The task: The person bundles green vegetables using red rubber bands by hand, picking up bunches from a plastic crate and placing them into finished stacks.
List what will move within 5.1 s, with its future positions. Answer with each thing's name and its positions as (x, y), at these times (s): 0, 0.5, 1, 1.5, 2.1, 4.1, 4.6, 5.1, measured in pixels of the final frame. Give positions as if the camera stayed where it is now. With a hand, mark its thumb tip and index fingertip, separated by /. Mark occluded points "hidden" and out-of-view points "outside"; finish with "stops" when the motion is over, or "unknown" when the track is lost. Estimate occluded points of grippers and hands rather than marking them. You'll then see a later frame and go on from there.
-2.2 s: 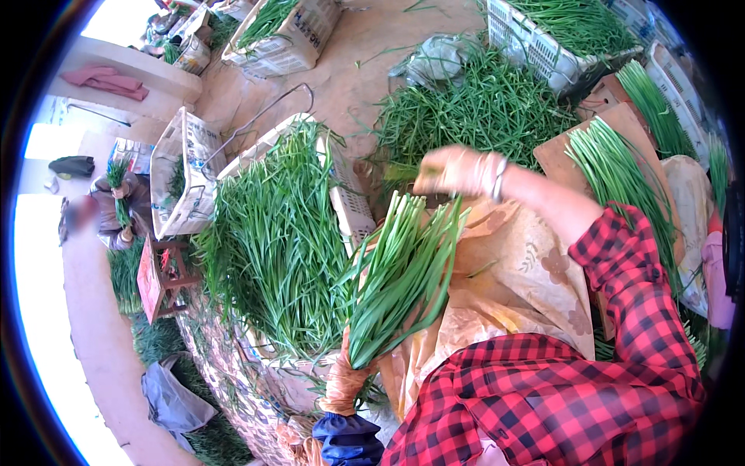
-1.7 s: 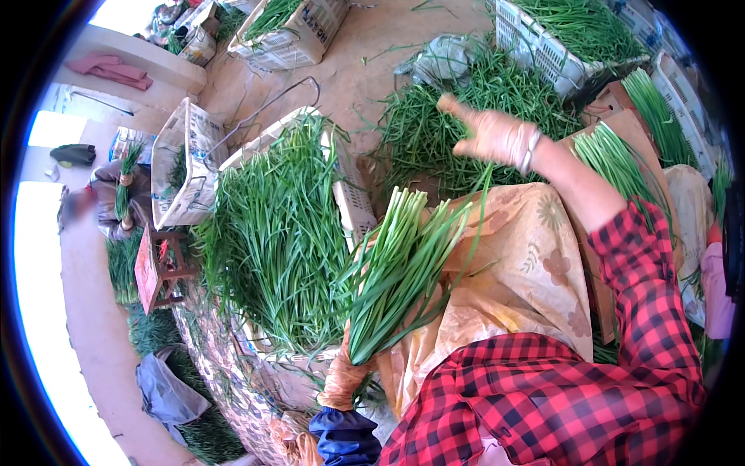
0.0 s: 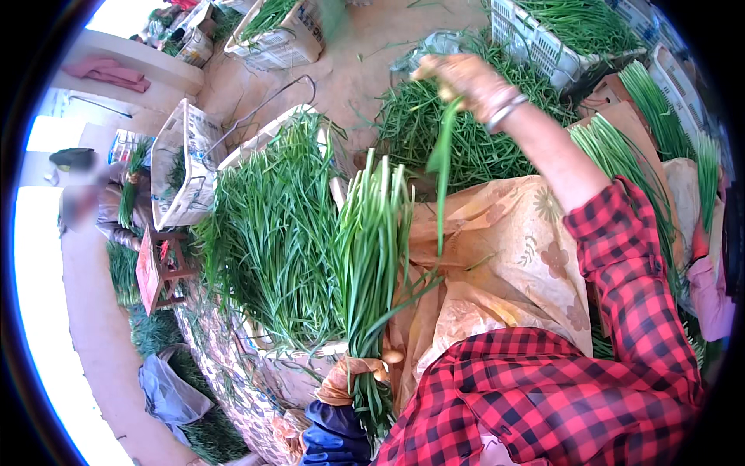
bunch of green chives: (372, 256) (363, 268) (358, 277) (360, 262) (361, 258) (426, 255) (432, 256) (421, 288)
single chive stalk: (443, 146) (425, 172) (455, 140) (522, 63) hidden hidden hidden hidden
left hand: (377, 367)/(387, 356) (372, 357)/(391, 354) (368, 350)/(401, 328) (367, 353)/(389, 346) (356, 354)/(364, 359) (396, 363)/(380, 312) (390, 240)/(397, 212) (396, 365)/(433, 324)
right hand: (417, 53)/(413, 73) (416, 99)/(403, 93) (440, 57)/(396, 20) outside (714, 166)/(702, 151) (432, 219)/(404, 212) (435, 188)/(391, 200) (453, 150)/(425, 195)

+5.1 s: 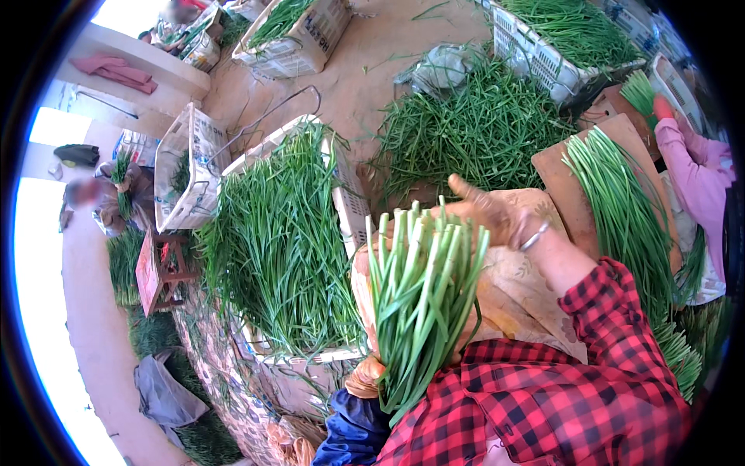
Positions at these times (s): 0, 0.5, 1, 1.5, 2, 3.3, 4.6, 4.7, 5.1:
bunch of green chives: (419, 297) (443, 305) (439, 309) (431, 309) (427, 306) (426, 299) hidden hidden hidden
left hand: (393, 371)/(430, 333) (419, 393)/(436, 337) (441, 380)/(424, 306) (442, 375)/(416, 303) (420, 373)/(413, 315) (417, 365)/(412, 317) unknown
right hand: (452, 163)/(425, 207) (479, 95)/(475, 80) (422, 263)/(422, 250) (444, 287)/(442, 275) (451, 267)/(449, 275) (473, 156)/(459, 135) (407, 277)/(395, 272) (397, 255)/(391, 253) (453, 134)/(467, 109)

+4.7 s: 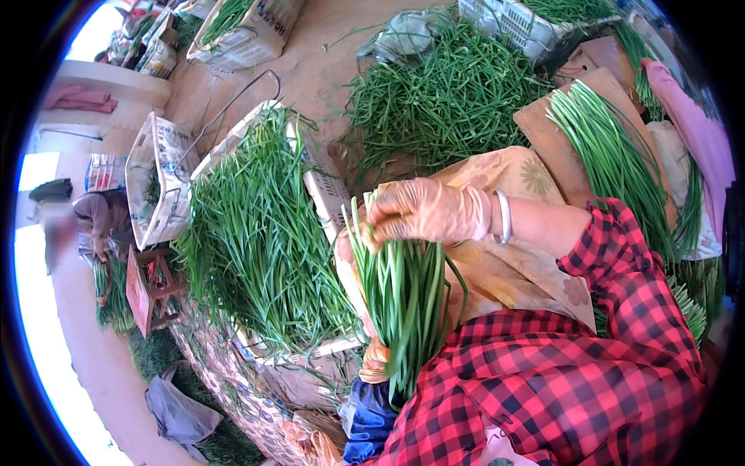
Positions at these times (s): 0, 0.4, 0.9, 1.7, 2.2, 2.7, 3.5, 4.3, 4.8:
bunch of green chives: hidden hidden hidden hidden hidden (371, 272) hidden (632, 169) (620, 182)
right hand: (379, 238)/(373, 237) (425, 98)/(438, 70) (406, 217)/(396, 208) (398, 252)/(395, 241) (375, 129)/(377, 128) (438, 226)/(393, 241) unknown

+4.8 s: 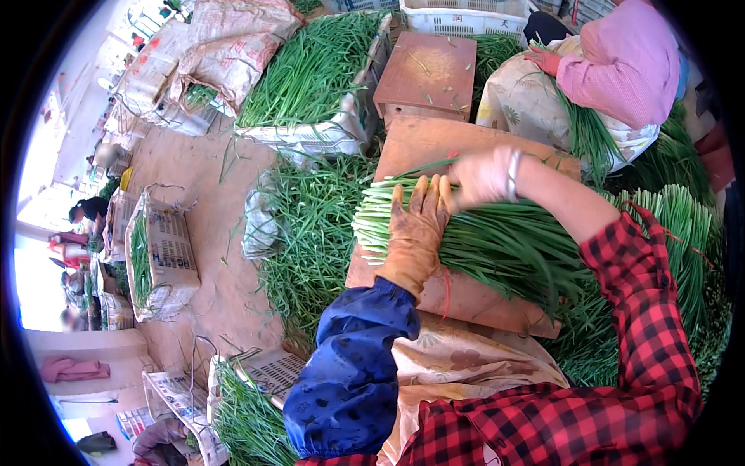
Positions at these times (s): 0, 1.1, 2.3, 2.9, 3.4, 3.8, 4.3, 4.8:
bunch of green chives: (483, 233) (483, 235) (501, 238) (501, 238) (505, 232) (498, 235) (493, 237) (489, 236)
red rubber band: (446, 285) (431, 168) (426, 192) (424, 191) (434, 195) (437, 203) (438, 207) (442, 207)
left hand: (435, 249)/(446, 184) (439, 244)/(435, 189) (414, 321)/(435, 294) (430, 290)/(436, 282) (440, 225)/(437, 222) (438, 224)/(434, 228) stops
right hand: (459, 210)/(460, 190) (441, 178)/(444, 176) (435, 199)/(435, 192) (434, 197)/(434, 191) (437, 190)/(434, 189) (441, 196)/(435, 198) (438, 198)/(434, 205) (440, 201)/(440, 210)

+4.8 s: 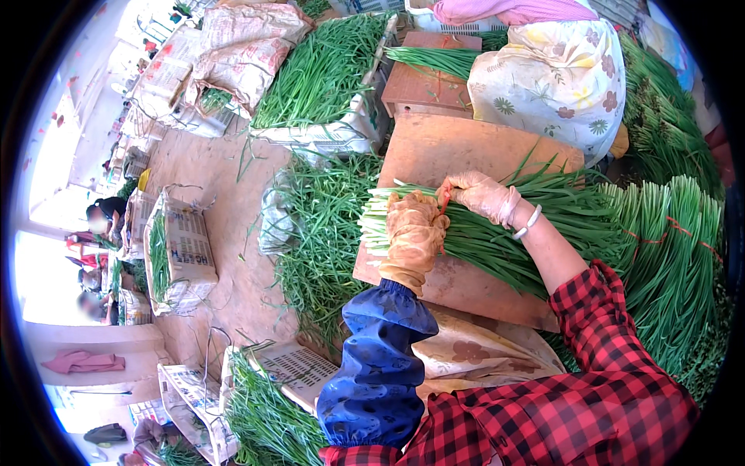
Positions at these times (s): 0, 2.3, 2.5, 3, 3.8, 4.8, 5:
bunch of green chives: (489, 227) (498, 228) (495, 224) (513, 208) (467, 199) (470, 178) (483, 168)
red rubber band: (445, 200) (449, 221) stops
left hand: (443, 219)/(438, 225) (447, 262)/(449, 250) (459, 264)/(462, 226) (486, 208)/(460, 174) (459, 235)/(423, 191) (445, 227)/(406, 186) (437, 219)/(410, 182)
right hand: (443, 195)/(443, 203) (446, 239)/(431, 246) (447, 256)/(435, 260) (493, 230)/(480, 232) (477, 241)/(479, 241) (464, 224)/(467, 245) (442, 208)/(442, 227)

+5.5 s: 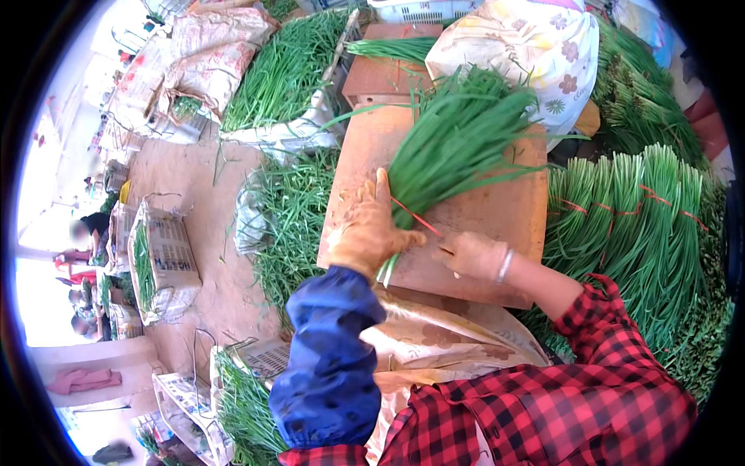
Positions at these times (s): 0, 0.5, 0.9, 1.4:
left hand: (414, 230)/(370, 170) (419, 255)/(362, 205) (411, 255)/(361, 204) (351, 233)/(360, 227)
right hand: (438, 255)/(451, 256) (418, 207)/(417, 199) (429, 249)/(426, 233) (441, 204)/(423, 212)

